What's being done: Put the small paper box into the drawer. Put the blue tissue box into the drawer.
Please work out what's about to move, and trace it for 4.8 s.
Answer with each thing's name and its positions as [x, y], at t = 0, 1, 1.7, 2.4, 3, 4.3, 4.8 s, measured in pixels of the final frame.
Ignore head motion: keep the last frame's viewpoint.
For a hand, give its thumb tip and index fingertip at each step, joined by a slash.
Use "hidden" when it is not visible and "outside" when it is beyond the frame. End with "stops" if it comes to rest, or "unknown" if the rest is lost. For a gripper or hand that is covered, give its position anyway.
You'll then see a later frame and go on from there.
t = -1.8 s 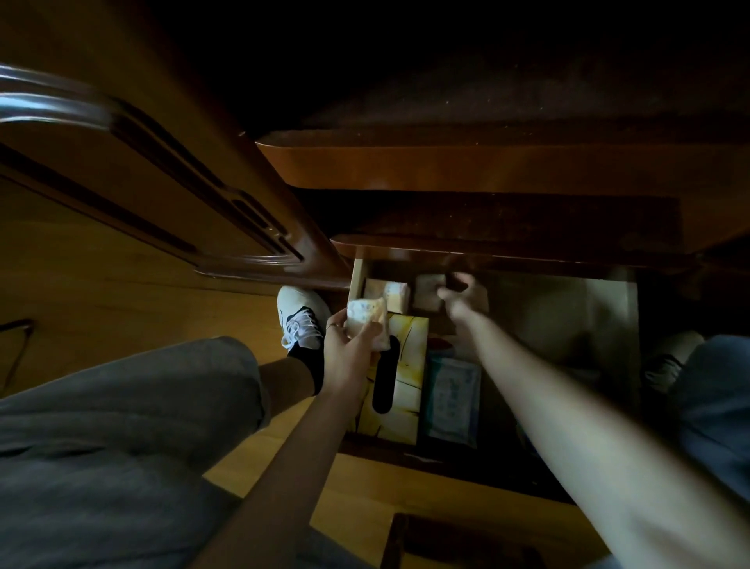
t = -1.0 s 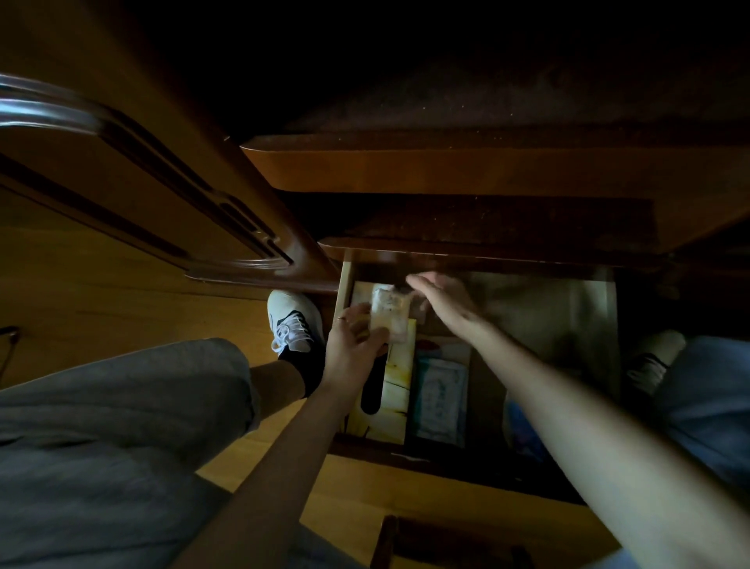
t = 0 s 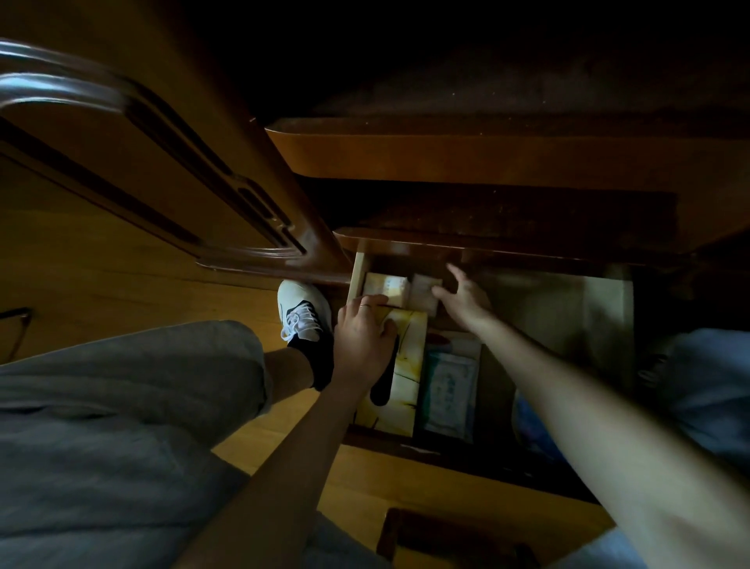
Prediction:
blue tissue pack: hidden hidden hidden hidden [470, 342] [507, 331] [505, 318]
blue tissue pack: hidden hidden hidden hidden [556, 319] [585, 322] [585, 322]

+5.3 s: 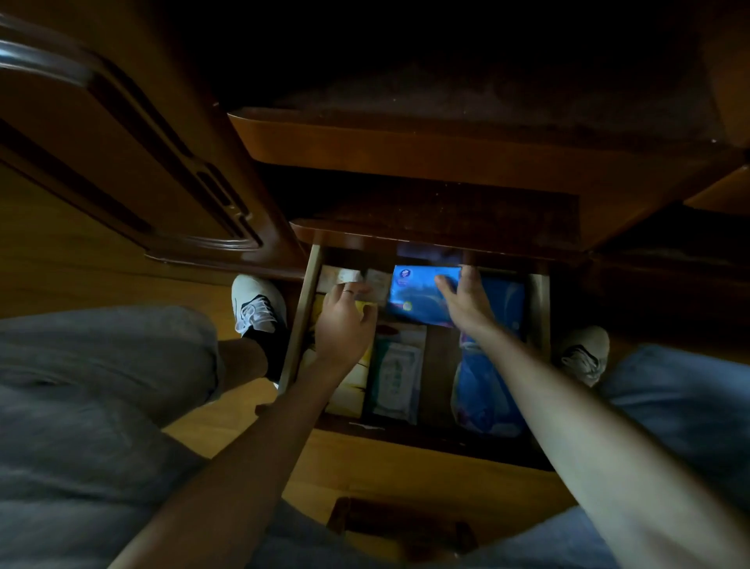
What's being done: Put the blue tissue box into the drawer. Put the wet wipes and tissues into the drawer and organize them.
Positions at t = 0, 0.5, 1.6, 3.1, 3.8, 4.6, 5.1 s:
right hand: [435, 279]/[456, 269] [426, 318]/[446, 263] unknown

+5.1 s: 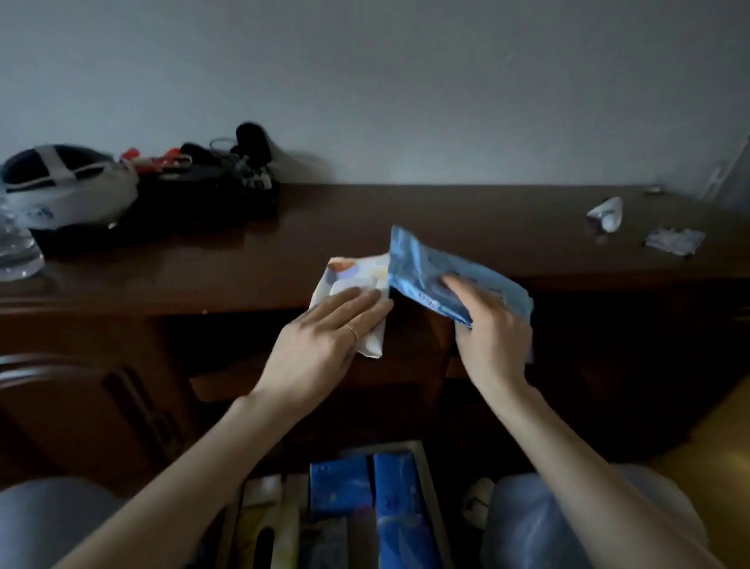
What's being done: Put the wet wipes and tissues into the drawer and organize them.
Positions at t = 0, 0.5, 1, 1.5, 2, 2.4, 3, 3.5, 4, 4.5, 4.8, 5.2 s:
blue tissue pack: [341, 485] [341, 485] [341, 485] [341, 485] [341, 485] [341, 485] [341, 485] [341, 485] [341, 485] [334, 477] [338, 466] [342, 465]
cream and orange wet wipes pack: [353, 299] [308, 464] [335, 475] [264, 492] [244, 492] [258, 498] outside outside [317, 554] [265, 532] [281, 537] outside
light blue wet wipes pack: [458, 290] [362, 483] [355, 467] [284, 474] [262, 476] [272, 477] outside outside [314, 533] [280, 521] [287, 519] outside
teal-white and cream wipes packs: [326, 544] [326, 544] [326, 544] [326, 544] outside [328, 501] [345, 531] [326, 531] [316, 506] [269, 504] [285, 506] [337, 533]
left hand: [354, 329]/[382, 296] [315, 479]/[316, 450] [339, 497]/[332, 461] [250, 487]/[249, 504] [234, 493]/[227, 504] [257, 488]/[248, 497] [332, 519]/[333, 531] [334, 535]/[314, 527] [329, 517]/[321, 508] [271, 506]/[262, 515] [287, 510]/[278, 520] [340, 522]/[331, 529]
right hand: [462, 313]/[450, 275] [370, 473]/[373, 465] [347, 488]/[347, 482] [332, 479]/[327, 486] outside [335, 505]/[339, 493] [335, 527]/[346, 529] [327, 525]/[333, 520] [329, 502]/[337, 472] [344, 500]/[335, 461] [347, 473]/[351, 448] [327, 521]/[340, 520]

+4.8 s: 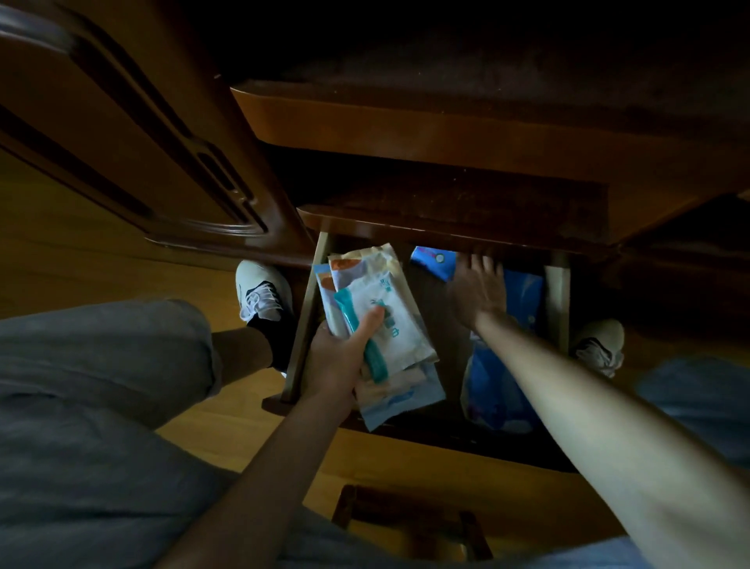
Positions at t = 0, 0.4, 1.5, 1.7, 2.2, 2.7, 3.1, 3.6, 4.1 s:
crumpled blue soft tissue pack: [497, 389] [497, 389] [497, 389] [497, 389] [497, 389] [497, 389] [497, 389] [497, 389] [514, 420]
cream and orange wet wipes pack: [375, 358] [429, 400] hidden hidden hidden hidden hidden hidden hidden
light blue wet wipes pack: [398, 393] [438, 463] [445, 357] stops
teal-white and cream wipes packs: [382, 319] [442, 360] [418, 351] [414, 347] [411, 369] [407, 374] [408, 380] [410, 387] [410, 387]
left hand: [381, 314]/[367, 314] [442, 339]/[426, 334] [390, 337]/[394, 329] [391, 339]/[396, 332] [382, 335]/[382, 327] [390, 334]/[391, 328] [385, 339]/[385, 329] [395, 363]/[370, 315] [397, 363]/[372, 318]
right hand: [452, 274]/[463, 246] [425, 331]/[436, 324] [418, 343]/[448, 331] [397, 349]/[427, 344] [401, 335]/[411, 309] [411, 338]/[430, 318] [395, 344]/[401, 327] [479, 329]/[495, 309] [460, 404]/[496, 349]

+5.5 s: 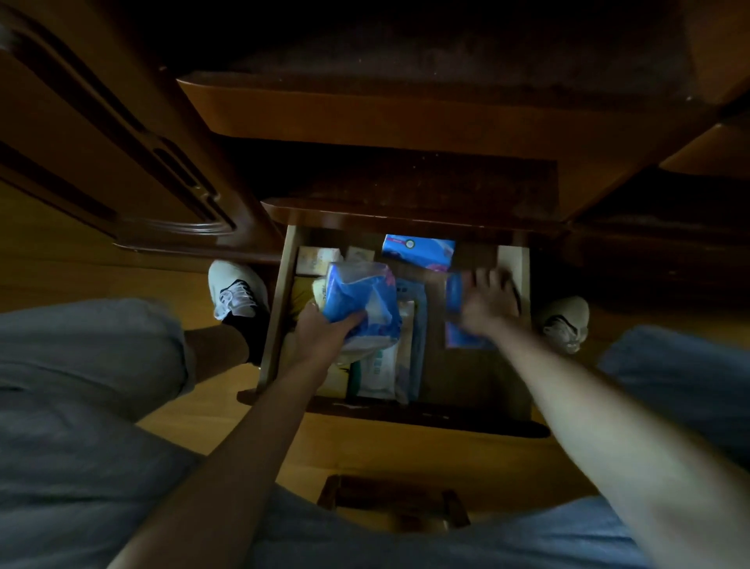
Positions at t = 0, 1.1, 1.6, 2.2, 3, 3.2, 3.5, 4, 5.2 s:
small yellow and white paper packet: [318, 260] [318, 260] [318, 260] [318, 260] [318, 260] [318, 260] [318, 260] [318, 260] [346, 242]
blue tissue pack: [418, 251] [445, 267] [454, 291] [479, 293] stops
blue tissue pack: [471, 312] [469, 383] stops
crumpled blue soft tissue pack: [362, 307] [365, 286] [363, 299] [365, 303] [359, 334] [360, 332] [380, 293] [214, 276] [188, 258]
left hand: [365, 313]/[339, 305] [375, 300]/[349, 293] [375, 303]/[352, 297] [381, 299]/[369, 301] [358, 296]/[350, 307] [356, 292]/[345, 299] [375, 283]/[368, 299] [234, 289]/[220, 298] [230, 279]/[220, 289]
right hand: [439, 311]/[466, 270] [434, 292]/[477, 271] [420, 294]/[433, 248] [389, 287]/[385, 282] [378, 327]/[371, 336] [384, 333]/[376, 341] [400, 308]/[392, 311] [320, 273]/[328, 242] [320, 271]/[319, 250]

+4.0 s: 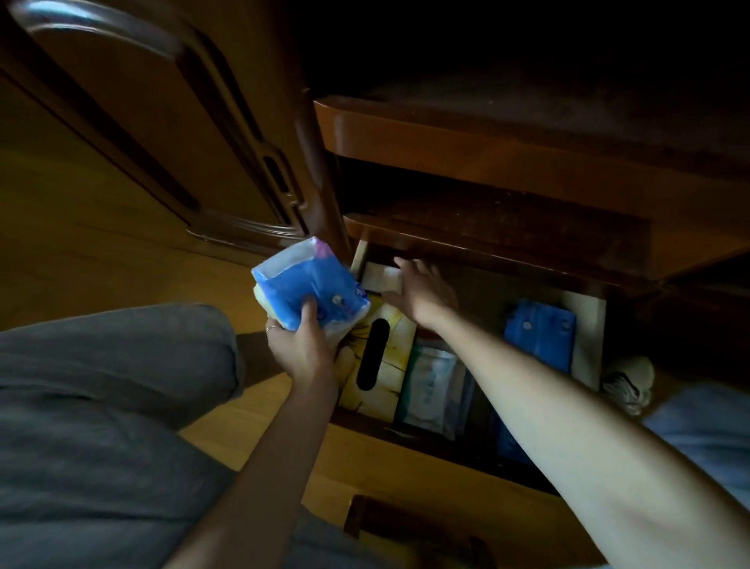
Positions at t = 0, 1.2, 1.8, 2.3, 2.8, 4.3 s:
small yellow and white paper packet: [382, 278] [412, 263] [418, 285] stops
crumpled blue soft tissue pack: [312, 290] [305, 276] [318, 275] [392, 292] [497, 322] [472, 283]
left hand: [309, 298]/[291, 303] [305, 287]/[292, 294] [317, 284]/[303, 292] [383, 299]/[375, 305] [430, 315]/[425, 316] [398, 312]/[401, 303]
right hand: [384, 291]/[394, 261] [382, 289]/[383, 267] [420, 298]/[435, 290] [443, 286]/[444, 284] [492, 340]/[482, 339] [477, 301]/[486, 287]

